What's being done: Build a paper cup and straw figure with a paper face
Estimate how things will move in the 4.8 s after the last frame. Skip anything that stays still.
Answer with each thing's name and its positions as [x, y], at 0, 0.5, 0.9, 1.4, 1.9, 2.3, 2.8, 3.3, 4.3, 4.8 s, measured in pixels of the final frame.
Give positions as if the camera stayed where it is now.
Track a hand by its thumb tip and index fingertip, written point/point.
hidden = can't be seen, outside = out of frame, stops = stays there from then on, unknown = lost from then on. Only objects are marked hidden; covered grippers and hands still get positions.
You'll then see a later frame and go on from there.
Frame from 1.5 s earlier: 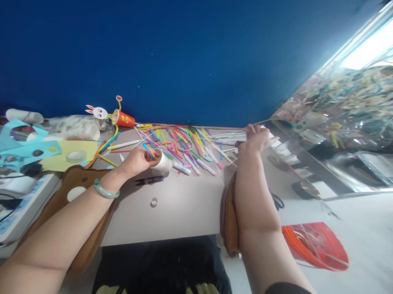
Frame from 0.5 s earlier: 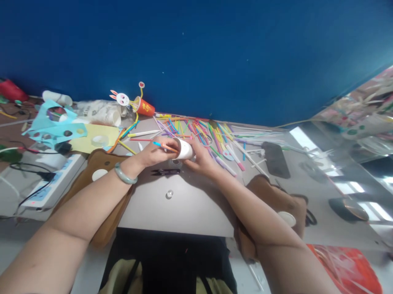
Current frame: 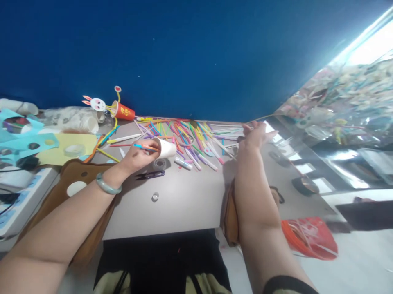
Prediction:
left hand: [159, 151]/[160, 153] [156, 147]/[157, 147] [157, 146]/[158, 145] [163, 149]/[164, 149] [164, 149]/[165, 150] [165, 148]/[165, 150] [163, 146]/[164, 148] [162, 143]/[162, 145] stops
right hand: [259, 125]/[271, 122] [270, 132]/[282, 124] [250, 126]/[269, 125] [165, 160]/[161, 142] [165, 162]/[161, 146] [163, 162]/[161, 145] [161, 158]/[164, 146] [163, 156]/[161, 146] [164, 153]/[162, 144] [168, 148]/[168, 145]

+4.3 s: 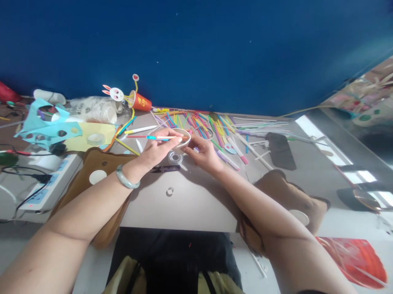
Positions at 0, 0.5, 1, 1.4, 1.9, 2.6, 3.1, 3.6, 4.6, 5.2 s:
white paper cup: [182, 139] [181, 137] [181, 140] [179, 142] [180, 144] [176, 148] stops
bunch of blue and orange straws: [160, 138] [155, 136] [160, 137] [161, 135] [160, 136] [165, 132] [162, 128] [164, 128] [173, 131] [178, 135]
left hand: [181, 137]/[182, 139] [180, 137]/[180, 137] [184, 139]/[183, 141] [182, 136]/[183, 137] [184, 139]/[183, 140] [181, 139]/[179, 139] [181, 140]/[179, 139] [181, 140]/[178, 141] [179, 138]/[183, 137] [176, 133]/[177, 129]
right hand: [182, 147]/[180, 137] [187, 142]/[186, 139] [186, 143]/[187, 142] [185, 143]/[186, 142] [185, 143]/[185, 142] [184, 142]/[185, 144] [184, 143]/[185, 145] [181, 148]/[185, 149] [187, 145]/[190, 146] [186, 150]/[188, 151]

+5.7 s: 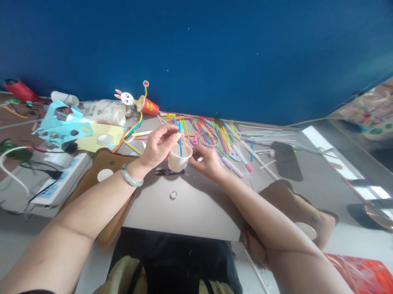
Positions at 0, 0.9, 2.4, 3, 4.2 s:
white paper cup: [180, 157] [180, 162] [185, 172] [182, 175] [180, 185]
bunch of blue and orange straws: [181, 140] [185, 145] [191, 158] [189, 158] [190, 167]
left hand: [181, 134]/[179, 133] [185, 139]/[184, 137] [193, 152]/[190, 150] [193, 156]/[190, 150] [194, 164]/[190, 160]
right hand: [189, 157]/[193, 159] [191, 153]/[195, 150] [187, 158]/[195, 154] [187, 158]/[196, 151] [192, 164]/[198, 157]

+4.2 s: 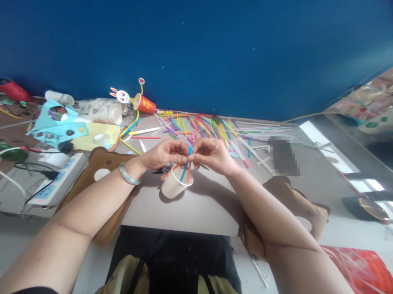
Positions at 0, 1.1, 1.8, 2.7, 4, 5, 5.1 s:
white paper cup: [176, 182] [179, 177] [180, 177] [183, 166] [189, 157] stops
bunch of blue and orange straws: [187, 164] [189, 159] [191, 159] [194, 154] [197, 149] [203, 150] [201, 153]
left hand: [190, 161]/[187, 157] [192, 152]/[188, 151] [194, 153]/[189, 153] [191, 163]/[191, 142] [195, 175]/[196, 154] [192, 174]/[196, 150] [191, 174]/[195, 150]
right hand: [188, 161]/[194, 154] [189, 152]/[196, 149] [191, 152]/[198, 151] [194, 142]/[203, 142] [198, 139]/[207, 138] [207, 149]/[211, 146] [205, 153]/[209, 150]

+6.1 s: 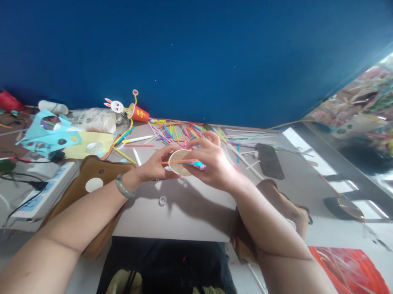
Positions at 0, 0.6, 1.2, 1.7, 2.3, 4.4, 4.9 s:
white paper cup: [181, 163] [182, 155] [183, 156] [184, 157] [181, 170] [180, 168] [178, 171]
bunch of blue and orange straws: [192, 163] [195, 148] [194, 146] [191, 143] [183, 157] [181, 154] [179, 155]
left hand: [182, 178]/[184, 154] [184, 172]/[189, 147] [184, 170]/[189, 152] [184, 168]/[188, 150] [177, 179]/[188, 168] [180, 152]/[186, 154] [182, 155]/[179, 155]
right hand: [186, 160]/[182, 163] [188, 155]/[190, 156] [187, 151]/[192, 155] [191, 141]/[194, 138] [184, 152]/[187, 152] [182, 155]/[185, 157] [178, 157]/[184, 161]

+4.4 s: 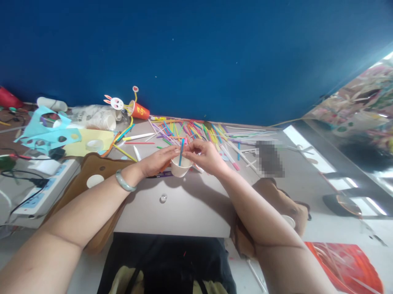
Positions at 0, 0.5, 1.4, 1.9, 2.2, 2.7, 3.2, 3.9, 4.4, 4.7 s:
white paper cup: [181, 166] [179, 168] [177, 165] [176, 166] stops
bunch of blue and orange straws: [182, 151] [180, 153] [174, 149] stops
left hand: [181, 150]/[187, 152] [183, 153]/[180, 152] [180, 150]/[175, 150] [179, 150]/[176, 151] [179, 151]/[176, 153] [179, 149]/[177, 152] [177, 152]/[173, 154] [178, 151]/[178, 153] stops
right hand: [183, 152]/[186, 154] [179, 154]/[185, 158] [176, 164]/[178, 155] [173, 167]/[172, 156] [174, 167]/[173, 156] [171, 168]/[176, 161] [171, 168]/[172, 158] stops

